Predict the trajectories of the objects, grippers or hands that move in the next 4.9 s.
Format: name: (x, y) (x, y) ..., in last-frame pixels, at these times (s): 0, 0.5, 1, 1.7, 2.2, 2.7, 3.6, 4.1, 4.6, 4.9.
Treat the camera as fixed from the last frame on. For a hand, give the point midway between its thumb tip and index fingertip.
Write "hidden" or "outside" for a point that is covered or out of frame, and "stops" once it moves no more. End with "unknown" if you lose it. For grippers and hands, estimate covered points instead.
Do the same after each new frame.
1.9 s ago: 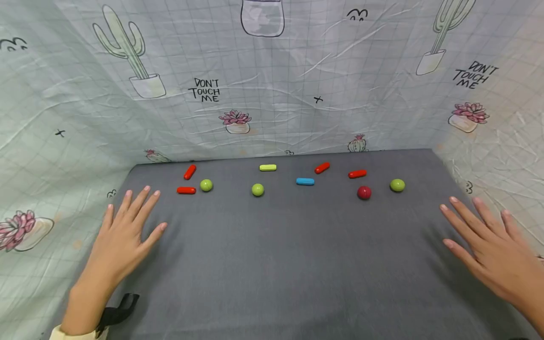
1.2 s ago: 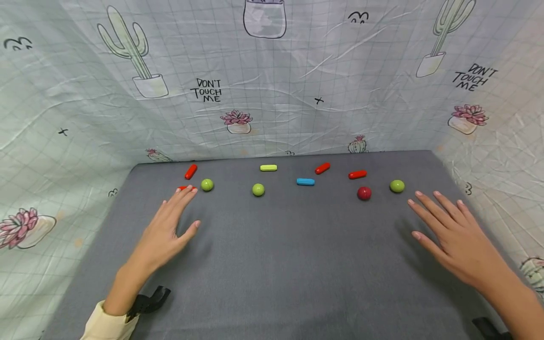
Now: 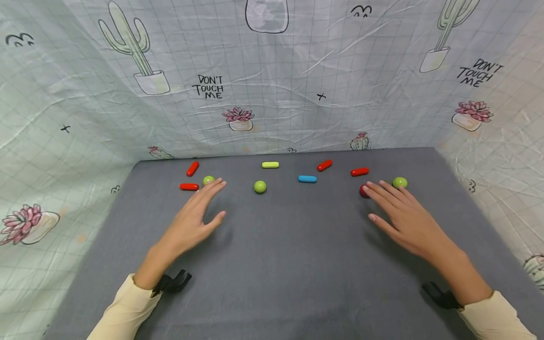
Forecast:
blue rod: (308, 178) (308, 178) (308, 178) (308, 178) (308, 178) (307, 179) (307, 179) (307, 181) (306, 185) (307, 190)
left hand: (224, 200) (232, 194) (239, 192) (245, 188) (249, 186) (255, 183) (260, 187) (260, 185) (264, 188) (268, 191)
right hand: (367, 206) (344, 199) (335, 194) (323, 186) (312, 180) (305, 179) (305, 179) (305, 182) (305, 187) (306, 192)

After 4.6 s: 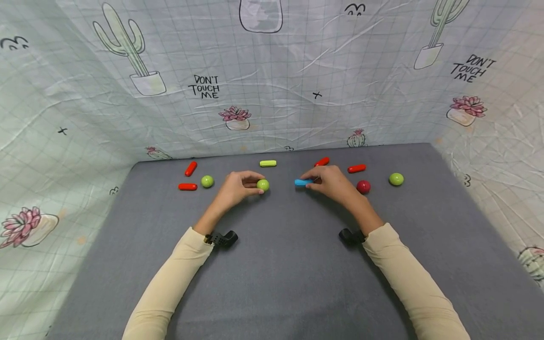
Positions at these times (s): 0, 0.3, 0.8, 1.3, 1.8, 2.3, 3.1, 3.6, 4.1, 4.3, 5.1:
green ball: (264, 185) (266, 187) (273, 192) (279, 199) (282, 202) (283, 203) stops
blue rod: (303, 182) (305, 187) (307, 193) (305, 201) stops
left hand: (262, 187) (265, 189) (272, 194) (279, 201) (282, 203) (283, 203) (283, 204) (283, 204) (283, 204) (284, 204) (272, 192)
right hand: (302, 185) (304, 190) (306, 195) (304, 202) (299, 205) (297, 204) (298, 203) (311, 197) (317, 193) (313, 196) (303, 204)

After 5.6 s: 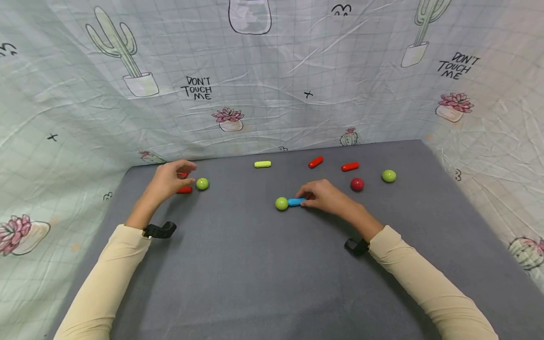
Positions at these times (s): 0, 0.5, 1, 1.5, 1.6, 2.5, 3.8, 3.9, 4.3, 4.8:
green ball: (281, 203) (285, 207) (288, 209) (290, 211) (290, 211) (277, 202) (273, 200) stops
blue rod: (297, 202) (295, 200) (294, 199) (295, 200) (296, 200) (292, 198) (287, 203) stops
red rod: (184, 190) (183, 191) (190, 196) (210, 197) (218, 198) (255, 202) (261, 205) (261, 206) (263, 206) (266, 215)
left hand: (195, 175) (182, 194) (190, 198) (211, 200) (219, 200) (256, 205) (260, 207) (260, 207) (263, 206) (265, 212)
right hand: (298, 203) (296, 199) (293, 199) (294, 200) (294, 200) (290, 200) (286, 205) stops

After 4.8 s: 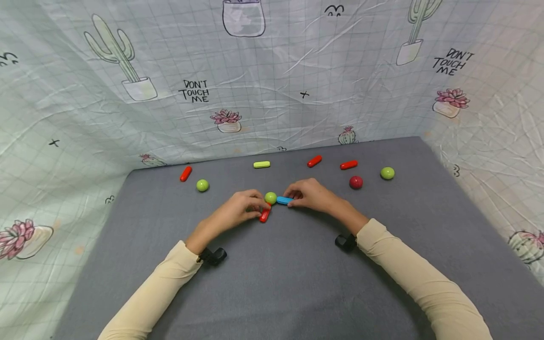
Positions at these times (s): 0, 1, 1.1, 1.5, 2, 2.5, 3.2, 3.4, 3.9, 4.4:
red rod: (265, 214) (268, 215) (267, 215) (268, 212) (267, 212) (267, 212) (263, 205) stops
green ball: (202, 185) (202, 185) (202, 185) (202, 185) (202, 185) (202, 185) (217, 194) (233, 204) (246, 215) (248, 215)
left hand: (264, 212) (266, 216) (266, 215) (251, 199) (183, 167) (188, 171) (217, 196) (232, 205) (248, 216) (250, 216)
right hand: (284, 203) (282, 201) (282, 202) (284, 203) (285, 203) (284, 204) (277, 197) (276, 195) (271, 193) (271, 192)

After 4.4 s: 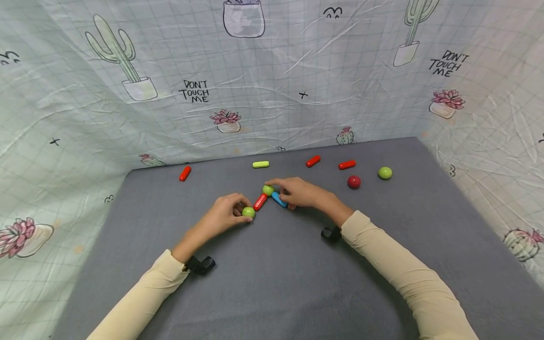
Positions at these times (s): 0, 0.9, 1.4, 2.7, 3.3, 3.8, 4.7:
green ball: (268, 190) (269, 189) (258, 187) stops
blue rod: (279, 199) (280, 198) (273, 191) stops
green ball: (248, 213) (259, 216) (263, 214) stops
dark red ball: (354, 181) (354, 181) (354, 181) (342, 183) (307, 188) (286, 195) (287, 191)
left hand: (249, 215) (257, 218) (263, 219) (259, 218) (258, 218) (259, 217) (261, 215)
right hand: (270, 191) (276, 193) (286, 189) (338, 185) (303, 191) (283, 196) (285, 192)

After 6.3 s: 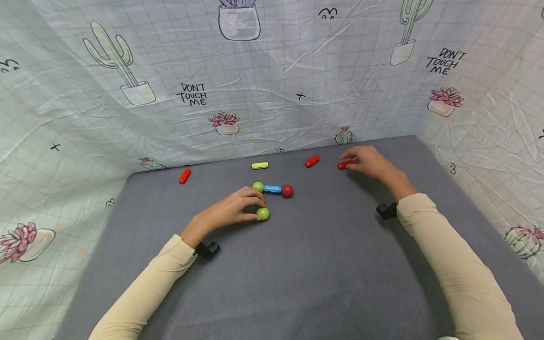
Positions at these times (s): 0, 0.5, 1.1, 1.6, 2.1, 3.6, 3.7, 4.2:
red rod: (346, 165) (345, 164) (337, 169) (301, 188) (285, 200) (282, 203) stops
right hand: (344, 164) (344, 166) (334, 171) (300, 191) (283, 203) (279, 205) (278, 205) (276, 208)

